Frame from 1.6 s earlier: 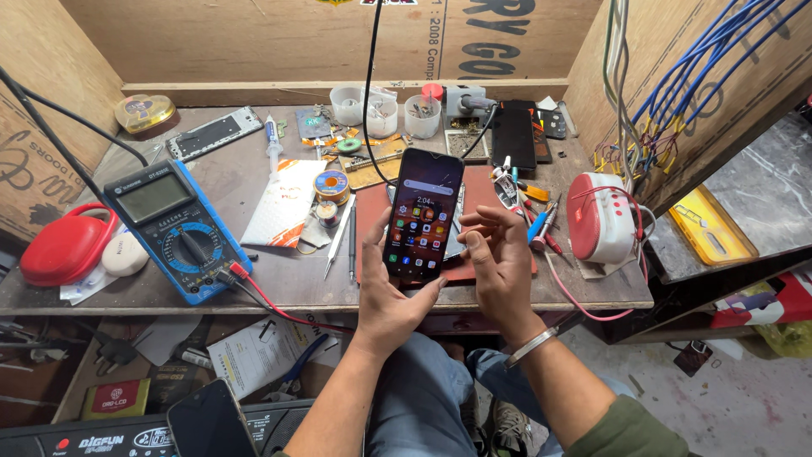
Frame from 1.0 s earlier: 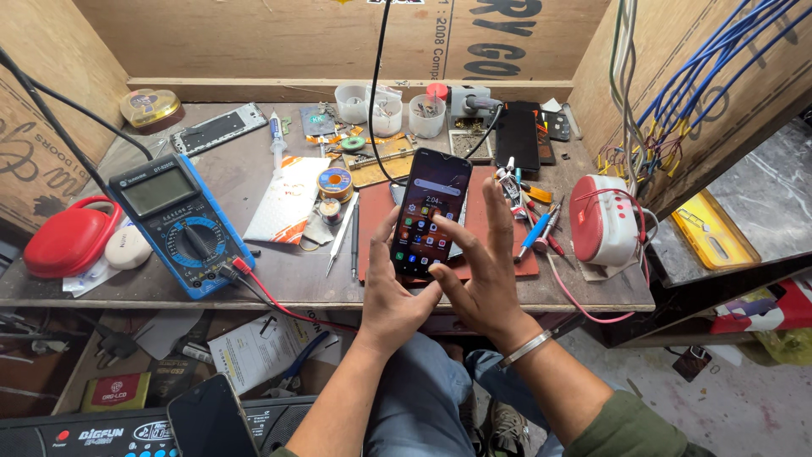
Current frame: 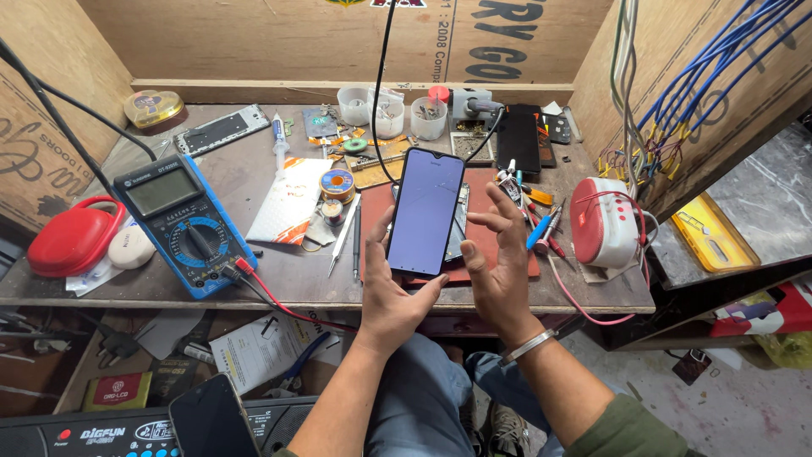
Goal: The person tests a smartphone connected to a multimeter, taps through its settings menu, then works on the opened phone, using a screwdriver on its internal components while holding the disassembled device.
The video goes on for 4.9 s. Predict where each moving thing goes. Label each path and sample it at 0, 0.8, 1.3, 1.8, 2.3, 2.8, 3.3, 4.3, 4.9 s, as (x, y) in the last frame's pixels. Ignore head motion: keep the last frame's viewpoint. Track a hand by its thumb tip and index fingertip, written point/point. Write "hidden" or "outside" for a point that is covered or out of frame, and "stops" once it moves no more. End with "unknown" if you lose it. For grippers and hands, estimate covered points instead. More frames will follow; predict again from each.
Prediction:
right hand: (463, 244)/(470, 217) (442, 268)/(458, 214) (442, 269)/(460, 215) (442, 270)/(458, 214) (442, 270)/(458, 214) (441, 271)/(458, 215) (441, 272)/(458, 216) (438, 274)/(448, 223) (430, 280)/(426, 243)

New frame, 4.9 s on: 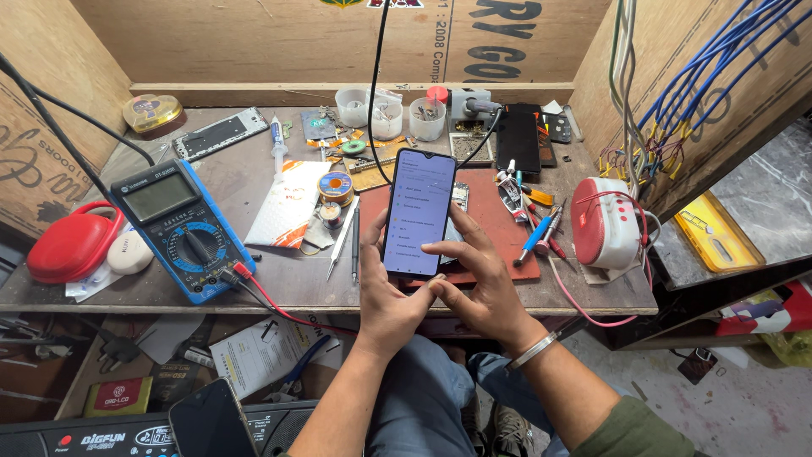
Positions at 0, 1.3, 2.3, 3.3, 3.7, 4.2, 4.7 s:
right hand: (430, 288)/(425, 250) (433, 279)/(437, 221) (436, 277)/(436, 235) (437, 277)/(439, 233) (438, 277)/(439, 234) (438, 277)/(439, 234) (438, 281)/(432, 248)

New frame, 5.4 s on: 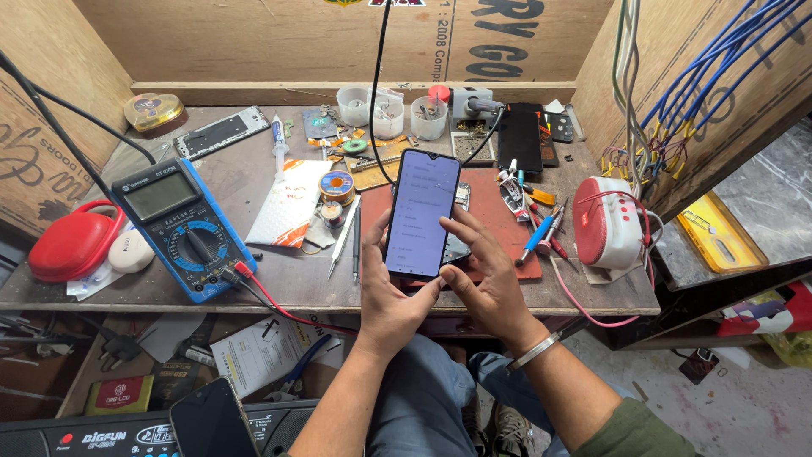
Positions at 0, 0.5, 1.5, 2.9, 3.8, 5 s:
right hand: (442, 272)/(443, 221) (441, 273)/(445, 221) (451, 270)/(437, 252) (445, 277)/(442, 249) (445, 278)/(441, 250) (426, 289)/(421, 267)

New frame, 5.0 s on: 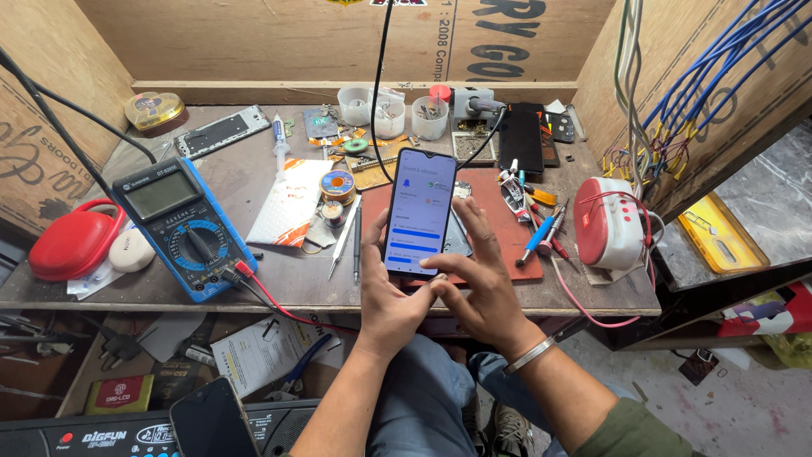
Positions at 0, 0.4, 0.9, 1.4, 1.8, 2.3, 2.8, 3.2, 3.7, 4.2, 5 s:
right hand: (429, 286)/(423, 265) (462, 257)/(454, 258) (453, 265)/(442, 249) (436, 277)/(427, 254) (424, 292)/(413, 256) (464, 251)/(455, 251) (455, 261)/(443, 239) unknown

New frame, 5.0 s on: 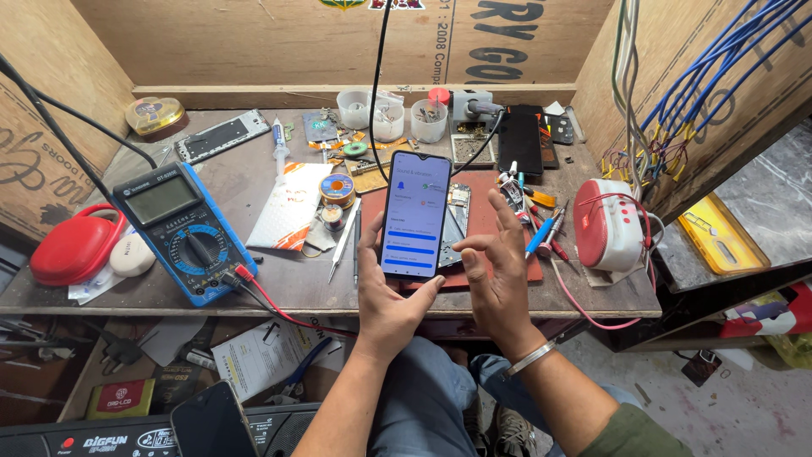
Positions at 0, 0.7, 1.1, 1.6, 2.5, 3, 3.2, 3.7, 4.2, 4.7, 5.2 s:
black smartphone with open back: (415, 216) (415, 217) (416, 215) (423, 240) (495, 236) (460, 229) (437, 238) (392, 239) (380, 230) (376, 237) (377, 238)
left hand: (442, 280)/(386, 213) (442, 281)/(388, 213) (444, 280)/(388, 211) (458, 306)/(397, 238) (530, 307)/(467, 239) (509, 298)/(439, 228) (457, 282)/(401, 227) (362, 242)/(416, 219) (330, 236)/(393, 210) (323, 247)/(390, 213) (330, 244)/(389, 212)
right hand: (461, 253)/(454, 248) (458, 256)/(453, 251) (461, 254)/(462, 235) (505, 260)/(507, 235) (523, 273)/(506, 234) (500, 270)/(495, 226) (475, 276)/(464, 230) (551, 243)/(546, 232) (577, 240)/(566, 236) (578, 236)/(570, 228) (524, 195)/(536, 167)

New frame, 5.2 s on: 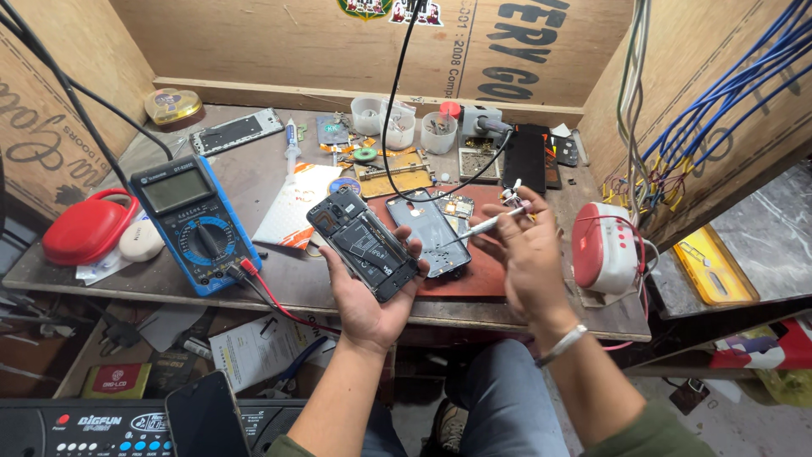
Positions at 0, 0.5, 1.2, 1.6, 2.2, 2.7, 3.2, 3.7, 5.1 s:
silver precision screwdriver: (486, 225) (473, 227) (477, 219) (479, 211) (480, 206) (468, 219) (446, 239) (444, 240) (422, 248)
right hand: (506, 214)/(520, 188) (473, 228)/(489, 194) (470, 226)/(510, 181) (460, 217)/(468, 201) (467, 212)/(491, 170) (456, 228)/(506, 181) (436, 251)/(476, 201) (435, 250)/(472, 202) (431, 239)/(435, 220)

